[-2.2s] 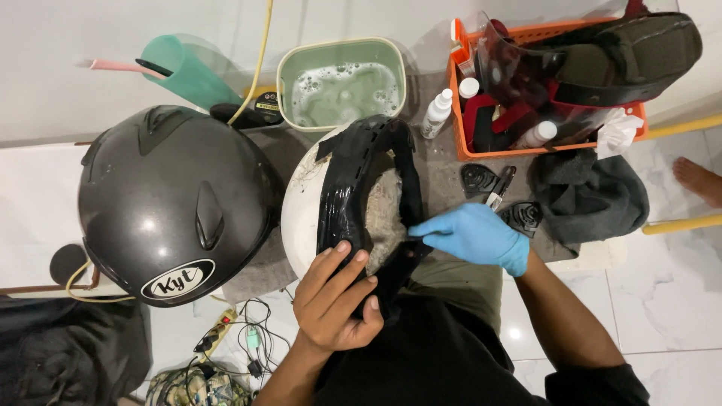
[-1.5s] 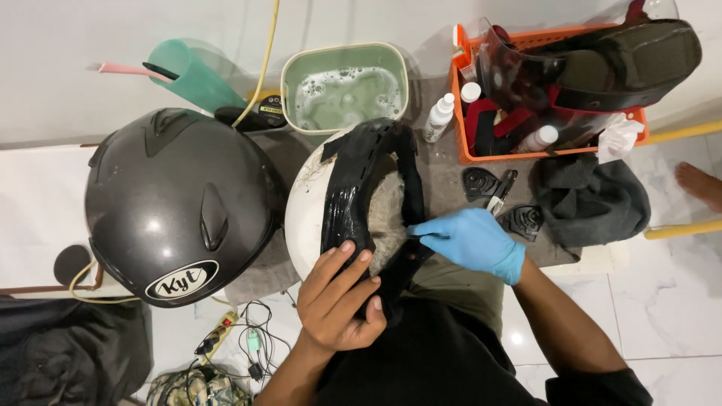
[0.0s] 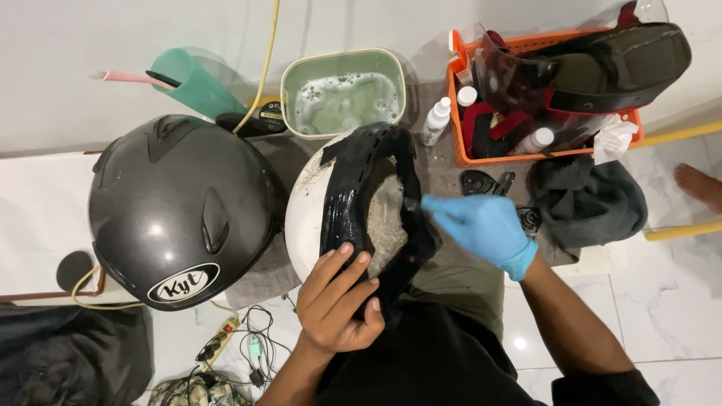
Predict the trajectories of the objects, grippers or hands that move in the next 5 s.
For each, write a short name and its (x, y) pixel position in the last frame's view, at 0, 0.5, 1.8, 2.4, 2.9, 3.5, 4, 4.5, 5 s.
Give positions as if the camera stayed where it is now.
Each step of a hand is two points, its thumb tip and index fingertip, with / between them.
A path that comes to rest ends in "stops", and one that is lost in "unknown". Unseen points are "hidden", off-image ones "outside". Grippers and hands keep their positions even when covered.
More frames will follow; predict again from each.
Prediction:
white and black helmet liner: (359, 220) (359, 220) (353, 228) (356, 219) (351, 229) (351, 224) (348, 224) (349, 228) (359, 242)
clear-handled toothbrush: (415, 203) (413, 206) (415, 246) (408, 274) (458, 212) (440, 158) (407, 96) (389, 90) (372, 84)
left hand: (373, 298)/(378, 282) (373, 298)/(378, 282) (368, 314)/(372, 299) (373, 310)/(378, 293) (357, 319)/(350, 299) (340, 324)/(297, 300) (357, 293)/(328, 233) (345, 292)/(317, 235) (356, 295)/(333, 241)
right hand: (435, 215)/(425, 199) (430, 216)/(419, 202) (431, 252)/(421, 243) (422, 283)/(411, 268) (433, 250)/(446, 259) (423, 188)/(448, 196) (417, 100)/(433, 116) (393, 98)/(381, 110) (383, 82)/(379, 94)

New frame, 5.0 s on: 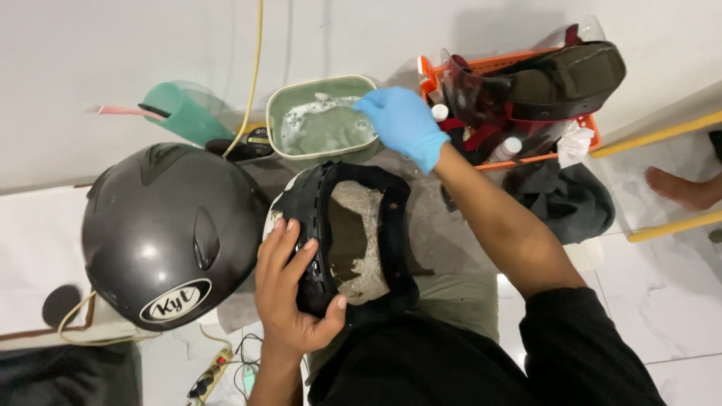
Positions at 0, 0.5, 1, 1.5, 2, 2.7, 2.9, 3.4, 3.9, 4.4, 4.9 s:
white and black helmet liner: (340, 242) (333, 236) (330, 214) (336, 208) (338, 209) (344, 213) (345, 216) (340, 212) (339, 212) (347, 218) (347, 222)
clear-handled toothbrush: (347, 104) (372, 107) (395, 206) (391, 212) (390, 206) (393, 227) (394, 227) (395, 224) (393, 223) (394, 243) (398, 235)
left hand: (340, 293)/(315, 243) (332, 288)/(309, 239) (328, 248)/(307, 199) (336, 239)/(315, 189) (338, 245)/(319, 196) (337, 248)/(322, 199) (336, 249)/(323, 199) (336, 248)/(321, 199) (334, 248)/(320, 200) (338, 257)/(327, 209) (340, 267)/(330, 218)
right hand: (357, 101)/(355, 113) (386, 113)/(383, 121) (424, 216)/(408, 202) (418, 221)/(396, 208) (419, 212)/(403, 204) (417, 230)/(401, 226) (417, 232)/(401, 226) (420, 231)/(404, 222) (421, 229)/(405, 222) (407, 236)/(403, 234) (411, 231)/(424, 234)

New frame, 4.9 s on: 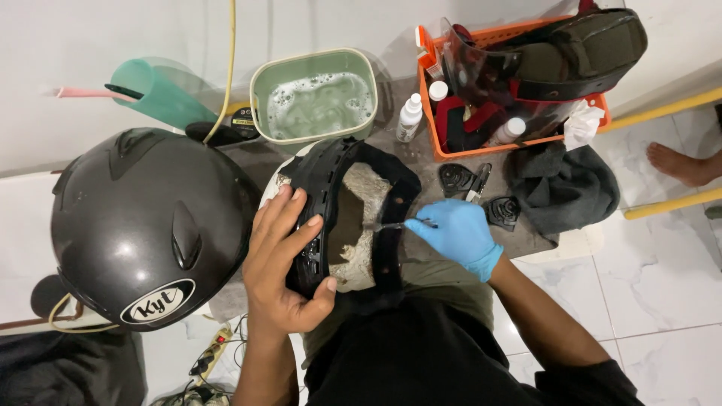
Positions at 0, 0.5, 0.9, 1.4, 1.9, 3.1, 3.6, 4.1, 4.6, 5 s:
clear-handled toothbrush: (395, 226) (393, 230) (393, 220) (395, 225) (396, 218) (408, 194) (410, 190) (400, 214) (403, 201) (397, 216)
left hand: (331, 273)/(320, 220) (330, 275)/(318, 222) (330, 273)/(320, 221) (333, 273)/(324, 219) (334, 273)/(323, 222) (340, 271)/(332, 219) (343, 267)/(336, 216) stops
right hand: (408, 221)/(422, 223) (404, 226)/(426, 233) (407, 217)/(435, 231) (404, 224)/(425, 228) (407, 217)/(425, 224) (416, 196)/(439, 215) (419, 194)/(443, 214) (414, 215)/(433, 225) (417, 204)/(435, 217) (412, 216)/(433, 227)

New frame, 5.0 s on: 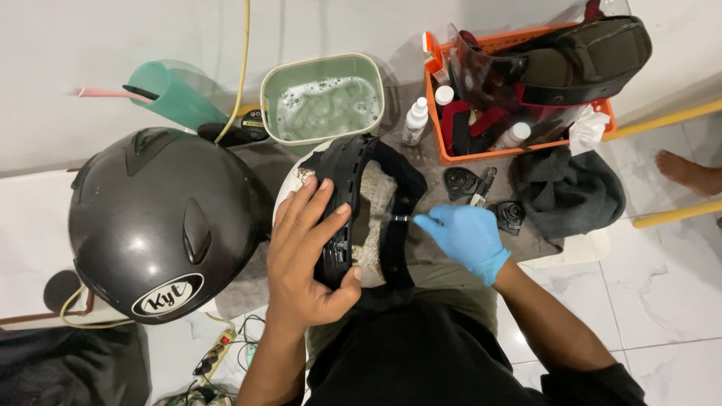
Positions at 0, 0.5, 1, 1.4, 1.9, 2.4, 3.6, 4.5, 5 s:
white and black helmet liner: (347, 221) (348, 221) (349, 222) (350, 222) (345, 222) (343, 225) (341, 228) (329, 236) (318, 244)
clear-handled toothbrush: (404, 218) (405, 215) (400, 234) (394, 258) (398, 254) (398, 253) (441, 181) (404, 141) (373, 109)
left hand: (355, 261)/(347, 210) (357, 262)/(348, 210) (356, 265)/(349, 214) (355, 267)/(349, 217) (356, 275)/(350, 223) (350, 283)/(347, 236) (334, 293)/(325, 244) (352, 308)/(325, 240) (345, 307)/(325, 242)
right hand: (418, 218)/(439, 230) (420, 216)/(443, 230) (415, 233)/(430, 239) (406, 250)/(425, 273) (414, 253)/(441, 263) (420, 260)/(416, 248) (427, 213)/(447, 217) (388, 162)/(384, 127) (363, 95)/(362, 105)

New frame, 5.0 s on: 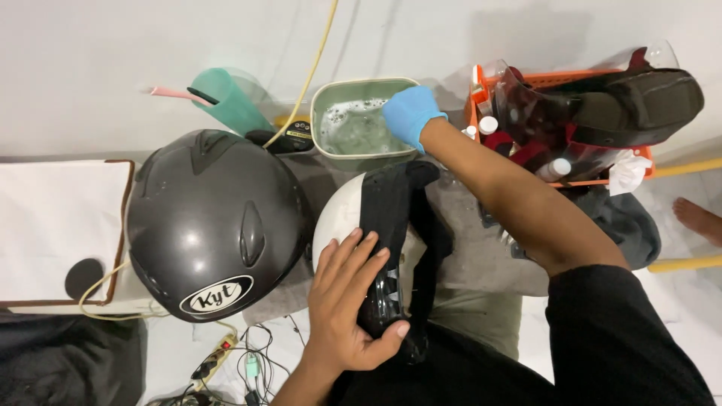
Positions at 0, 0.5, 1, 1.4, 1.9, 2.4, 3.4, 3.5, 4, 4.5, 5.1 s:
white and black helmet liner: (379, 255) (370, 269) (386, 251) (405, 243) (409, 237) (405, 237) (398, 246) (399, 248) (399, 254) (395, 268) (387, 283)
clear-handled toothbrush: (423, 130) (397, 101) (449, 221) (426, 227) (430, 234) (426, 239) (424, 259) (414, 284) (413, 288) (400, 299) (417, 288)
left hand: (403, 320)/(385, 253) (400, 326)/(383, 255) (406, 320)/(385, 250) (432, 312)/(408, 246) (424, 295)/(402, 233) (417, 298)/(397, 238) (403, 312)/(390, 249) (404, 313)/(393, 252) (400, 320)/(401, 256) (385, 337)/(392, 274) (392, 386)/(383, 315)
right hand: (404, 116)/(402, 125) (416, 109)/(409, 105) (477, 235)/(461, 224) (452, 252)/(429, 230) (449, 246)/(435, 238) (444, 251)/(432, 244) (441, 272)/(429, 262) (439, 293)/(425, 283) (437, 301)/(424, 291) (426, 319)/(415, 302) (435, 303)/(423, 290)

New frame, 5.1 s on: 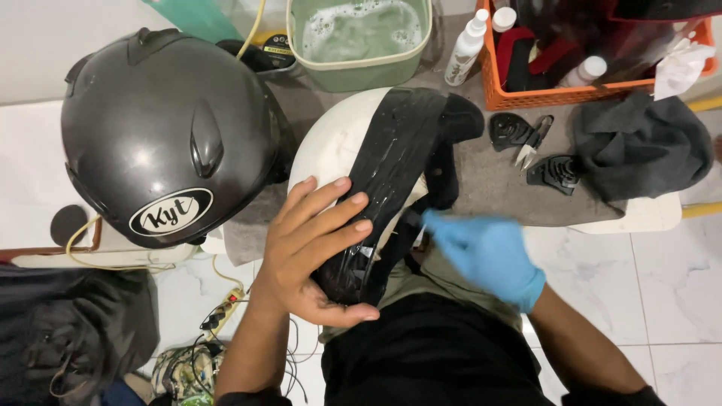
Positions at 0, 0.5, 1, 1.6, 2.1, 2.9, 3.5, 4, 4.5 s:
white and black helmet liner: (372, 188) (374, 186) (382, 185) (383, 188) (384, 181) (380, 176) stops
clear-handled toothbrush: (419, 218) (405, 234) (405, 230) (415, 217) (434, 199) (429, 152) (424, 159) (432, 148) (436, 159)
left hand: (380, 311)/(367, 226) (390, 301)/(374, 214) (397, 295)/(381, 208) (396, 292)/(379, 203) (413, 273)/(392, 179) (389, 245)/(379, 156) (390, 242)/(379, 152) (389, 241)/(379, 152) (395, 243)/(383, 152)
right hand: (439, 233)/(425, 219) (431, 252)/(419, 235) (427, 244)/(414, 228) (433, 233)/(420, 218) (457, 216)/(449, 199) (451, 161)/(436, 153) (446, 169)/(429, 162) (458, 157)/(441, 145) (468, 169)/(448, 158)

